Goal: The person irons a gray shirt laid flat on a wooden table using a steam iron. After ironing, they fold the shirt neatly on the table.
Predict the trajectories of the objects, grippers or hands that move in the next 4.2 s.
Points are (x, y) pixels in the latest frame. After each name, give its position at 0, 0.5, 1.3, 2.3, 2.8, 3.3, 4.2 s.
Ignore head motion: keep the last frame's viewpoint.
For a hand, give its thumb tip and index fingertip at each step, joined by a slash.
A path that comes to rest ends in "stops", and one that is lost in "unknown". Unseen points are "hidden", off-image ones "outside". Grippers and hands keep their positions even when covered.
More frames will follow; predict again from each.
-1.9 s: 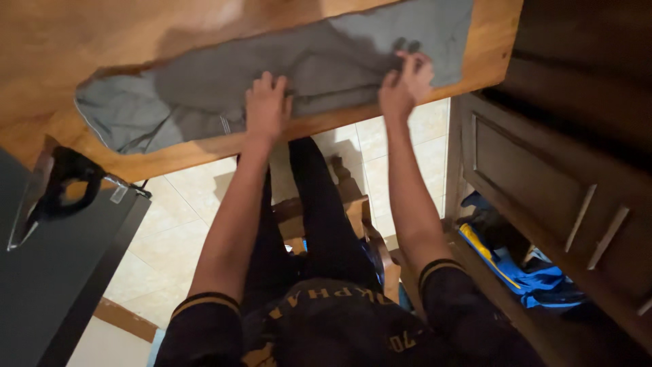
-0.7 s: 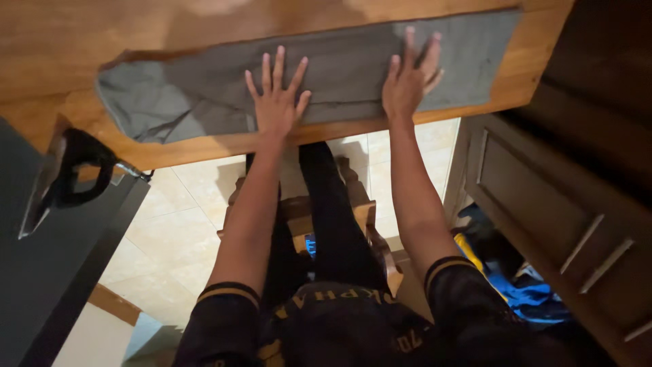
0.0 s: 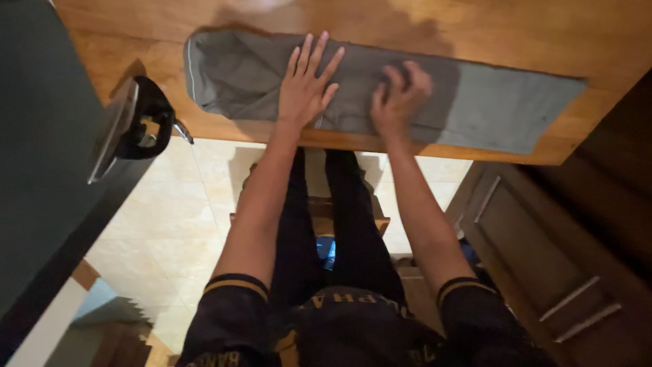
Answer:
gray shirt: (362, 90) (362, 90) (362, 90) (362, 90) (358, 88) (316, 75) (328, 87)
left hand: (337, 83)/(345, 46) (242, 57)/(231, 13) (239, 77)/(236, 47) (388, 89)/(398, 53) (516, 118)/(531, 99) (418, 83)/(411, 77) (392, 99)/(375, 57)
right hand: (378, 81)/(386, 62) (332, 85)/(325, 58) (331, 79)/(327, 52) (539, 100)/(573, 85) (567, 105)/(597, 96) (445, 134)/(452, 115) (439, 106)/(453, 82)

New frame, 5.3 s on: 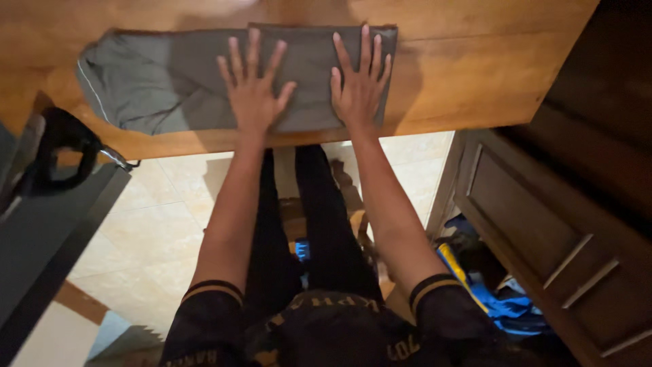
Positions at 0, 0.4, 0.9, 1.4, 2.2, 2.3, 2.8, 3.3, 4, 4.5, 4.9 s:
gray shirt: (242, 80) (248, 69) (278, 57) (241, 41) (244, 36) (241, 38) (237, 51) (248, 45) (229, 15) (259, 18) (248, 23)
left hand: (287, 78)/(275, 40) (264, 74)/(243, 43) (276, 112)/(261, 79) (137, 68)/(130, 47) (130, 51)/(111, 23) (119, 44)/(95, 15) (152, 35)/(109, 1) (160, 32)/outside (132, 31)/(125, 5) (169, 39)/(165, 31) (178, 67)/(153, 53)
right hand: (335, 66)/(337, 35) (373, 71)/(394, 48) (376, 89)/(386, 82) (147, 105)/(143, 80) (216, 55)/(211, 16) (215, 57)/(211, 18) (204, 53)/(212, 22) (211, 43)/(200, 0) (225, 31)/(235, 11) (214, 139)/(200, 131) (240, 71)/(247, 52)

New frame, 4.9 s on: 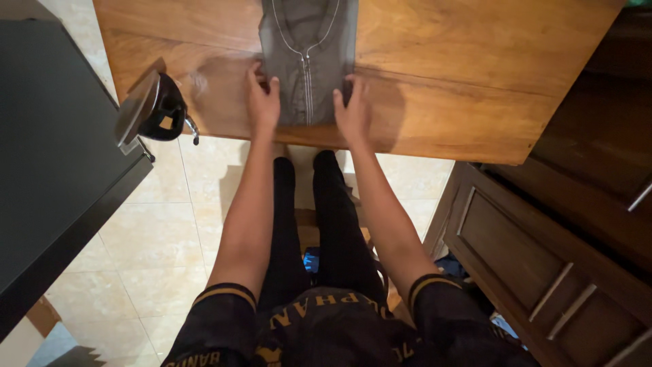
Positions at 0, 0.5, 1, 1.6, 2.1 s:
gray shirt: (309, 59) (310, 69) (310, 70) (316, 65) (308, 74)
left hand: (275, 78)/(259, 63) (281, 60)/(271, 49) (276, 45)/(266, 40) (277, 43)/(251, 30) (271, 67)/(257, 63)
right hand: (334, 91)/(343, 79) (342, 68)/(348, 61) (344, 60)/(349, 52) (359, 55)/(371, 43) (348, 76)/(355, 72)

